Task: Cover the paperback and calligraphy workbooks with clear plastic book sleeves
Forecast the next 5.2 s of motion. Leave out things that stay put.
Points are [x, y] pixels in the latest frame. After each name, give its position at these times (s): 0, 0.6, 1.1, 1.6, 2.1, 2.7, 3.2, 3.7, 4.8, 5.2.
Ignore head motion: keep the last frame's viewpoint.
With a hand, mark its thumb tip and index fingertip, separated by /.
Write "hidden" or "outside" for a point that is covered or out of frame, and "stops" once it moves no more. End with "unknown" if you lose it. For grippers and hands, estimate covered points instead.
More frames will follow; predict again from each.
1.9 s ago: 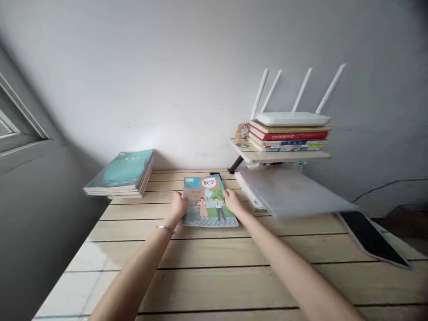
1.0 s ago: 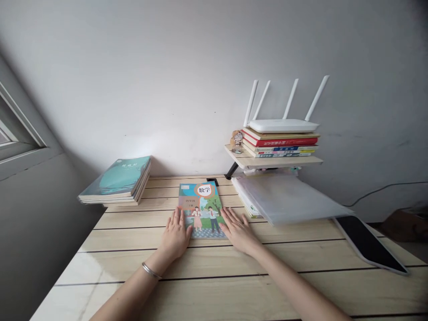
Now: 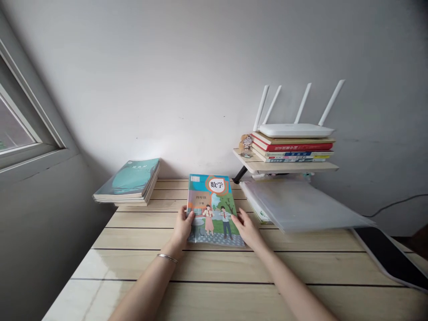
blue illustrated math textbook: [213, 210] [211, 220] [183, 184] [129, 178] [131, 179] [128, 179] [126, 179] [129, 179] stops
left hand: [194, 210]/[192, 208] [195, 227]/[192, 227] [156, 190]/[157, 190] [105, 182]/[104, 180] [101, 186]/[106, 184] [94, 190]/[104, 189] [97, 193]/[106, 191] [99, 197]/[103, 190] [116, 183]/[113, 177] [103, 188]/[107, 190]
right hand: [232, 214]/[232, 207] [228, 225]/[232, 231] [202, 194]/[203, 195] [141, 176]/[143, 181] [145, 181]/[149, 179] [141, 193]/[140, 184] [139, 196]/[137, 190] [139, 198]/[138, 190] unknown

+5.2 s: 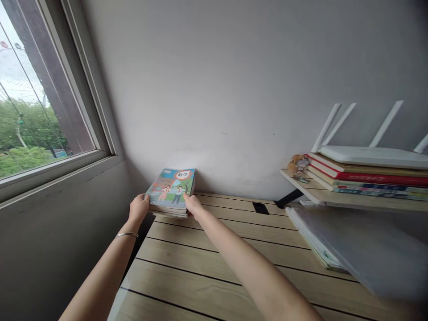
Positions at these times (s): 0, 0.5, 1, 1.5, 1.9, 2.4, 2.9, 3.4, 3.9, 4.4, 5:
yellow paperback book: hidden hidden hidden [352, 242] [347, 238] [341, 236] [343, 235] [347, 237] [280, 240] [255, 243] [258, 244]
stack of translucent plastic sleeves: [364, 245] [364, 245] [364, 245] [400, 244] [407, 245] [416, 249] [424, 249] outside [396, 245] [396, 248] [396, 248]
left hand: [148, 196]/[150, 197] [215, 236]/[215, 225] [247, 259]/[240, 240] [351, 271]/[348, 267] [368, 268]/[346, 252] [365, 254]/[360, 244] [353, 251]/[351, 246] [328, 234]/[329, 230] [237, 227]/[245, 228] [238, 235]/[237, 229] [251, 291]/[270, 267]
right hand: [182, 190]/[180, 200] [264, 250]/[253, 243] [405, 285]/[364, 254] [410, 260]/[390, 249] [423, 266]/[402, 253] [425, 266]/[405, 255] outside/[405, 254] outside/[406, 257] [375, 264]/[356, 257] [362, 270]/[346, 253] [367, 265]/[349, 259]

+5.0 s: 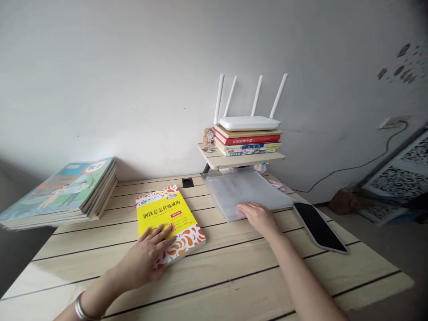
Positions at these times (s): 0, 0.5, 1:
yellow paperback book: [168, 223] [159, 221] [155, 221]
clear plastic book sleeve: hidden [245, 186] [172, 229]
left hand: [157, 269]/[177, 239] [149, 254]/[160, 235] [155, 232]/[145, 209]
right hand: [242, 209]/[235, 208] [250, 194]/[246, 190] [167, 246]/[156, 242]

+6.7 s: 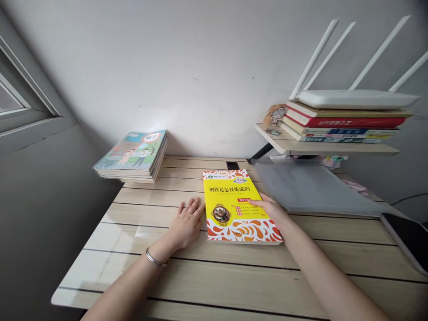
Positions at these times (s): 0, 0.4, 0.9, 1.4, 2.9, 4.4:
yellow paperback book: [235, 203] [236, 206] [237, 207] [236, 207] [236, 206] [226, 235]
left hand: [199, 220]/[204, 205] [203, 226]/[205, 207] [204, 225]/[205, 208] [213, 237]/[204, 206] [219, 249]/[213, 211] [180, 208]/[190, 196]
right hand: [246, 202]/[244, 193] [247, 203]/[244, 194] [248, 205]/[245, 194] [247, 204]/[245, 194] [247, 196]/[244, 197] [242, 302]/[231, 276]

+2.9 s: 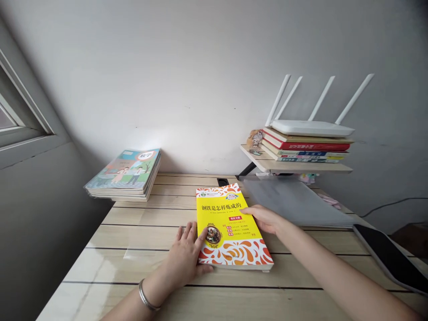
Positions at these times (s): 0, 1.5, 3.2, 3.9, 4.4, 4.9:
yellow paperback book: [229, 223] [220, 254] [221, 253] [225, 255] [227, 251] [226, 249]
left hand: [214, 271]/[207, 229] [173, 228]/[184, 215] [172, 220]/[179, 212] [178, 215]/[177, 226] [185, 214]/[183, 220] unknown
right hand: [239, 213]/[235, 214] outside/[227, 300] unknown

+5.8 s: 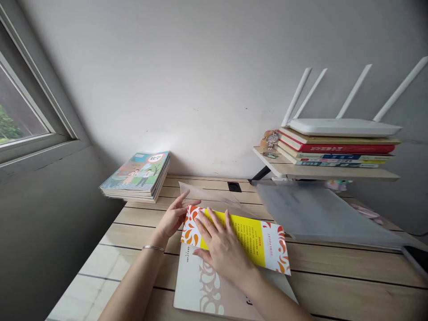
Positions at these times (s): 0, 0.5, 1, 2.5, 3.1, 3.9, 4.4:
clear plastic book sleeve: [217, 204] [217, 200] [216, 195] [227, 197] stops
left hand: [189, 210]/[189, 192] [192, 215]/[192, 193] [193, 208]/[191, 190] [196, 204]/[193, 205] stops
right hand: [196, 249]/[194, 219] [197, 242]/[191, 219] [222, 220]/[222, 200] [265, 210]/[272, 216] [269, 208]/[269, 212] [269, 209]/[269, 204] [271, 207]/[270, 206]

